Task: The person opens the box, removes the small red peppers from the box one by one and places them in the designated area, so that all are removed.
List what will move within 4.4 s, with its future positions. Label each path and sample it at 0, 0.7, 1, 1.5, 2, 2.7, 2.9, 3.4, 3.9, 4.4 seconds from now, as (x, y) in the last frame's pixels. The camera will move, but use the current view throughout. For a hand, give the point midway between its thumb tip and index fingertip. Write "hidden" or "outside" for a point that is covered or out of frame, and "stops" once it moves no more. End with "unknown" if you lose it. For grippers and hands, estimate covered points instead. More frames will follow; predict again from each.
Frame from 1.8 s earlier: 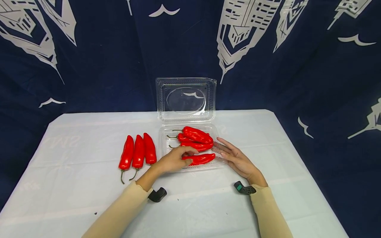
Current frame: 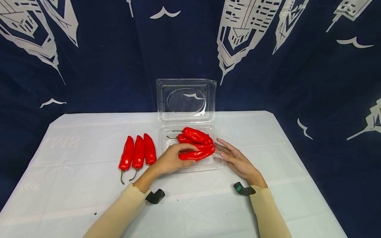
red pepper: (197, 155) (187, 149) (175, 147) (152, 147) (128, 154) (107, 153) (106, 154) (113, 153) (115, 155) (115, 157)
left hand: (201, 157) (192, 150) (183, 147) (161, 148) (137, 150) (115, 144) (115, 145) (119, 147) stops

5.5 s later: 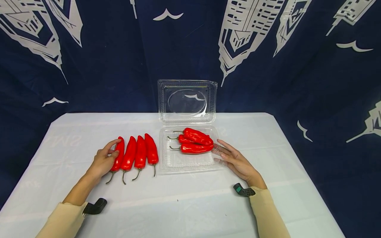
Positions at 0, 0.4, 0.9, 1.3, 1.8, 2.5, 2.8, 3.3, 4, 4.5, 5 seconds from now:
left hand: (122, 146) (120, 144) (121, 136) (135, 131) (164, 125) (195, 130) (200, 131) (202, 134) (203, 141) (202, 142) (200, 138)

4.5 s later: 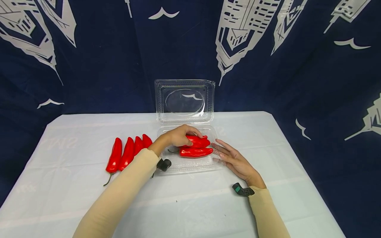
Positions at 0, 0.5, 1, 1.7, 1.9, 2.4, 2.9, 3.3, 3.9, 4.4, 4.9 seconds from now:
red pepper: (195, 141) (191, 139) (186, 135) (173, 128) (167, 127) (155, 135) (144, 155) (138, 177) (141, 196) (144, 195) (146, 198)
left hand: (201, 142) (198, 138) (195, 135) (181, 131) (174, 129) (161, 136) (152, 155) (144, 169) (146, 186) (149, 187) (150, 190)

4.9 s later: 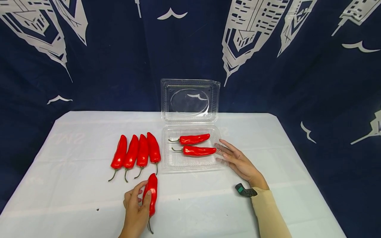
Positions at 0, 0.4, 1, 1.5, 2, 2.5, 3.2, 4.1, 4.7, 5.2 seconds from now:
left hand: (153, 187) (155, 189) (155, 187) (153, 187) (152, 172) (158, 153) (188, 138) (206, 152) (206, 156) (206, 157)

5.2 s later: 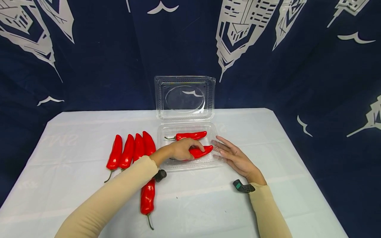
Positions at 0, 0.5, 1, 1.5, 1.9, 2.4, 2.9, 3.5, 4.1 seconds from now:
red pepper: (196, 153) (196, 153) (195, 147) (190, 139) (177, 138) (153, 150) (128, 176) (115, 199) (124, 202)
left hand: (203, 155) (202, 156) (202, 151) (199, 143) (190, 140) (167, 149) (141, 169) (129, 190) (135, 195)

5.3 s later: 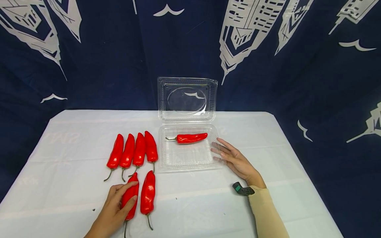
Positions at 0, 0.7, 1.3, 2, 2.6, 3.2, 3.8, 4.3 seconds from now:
left hand: (141, 190) (139, 185) (145, 160) (177, 133) (193, 135) (197, 143) (195, 146) (193, 147)

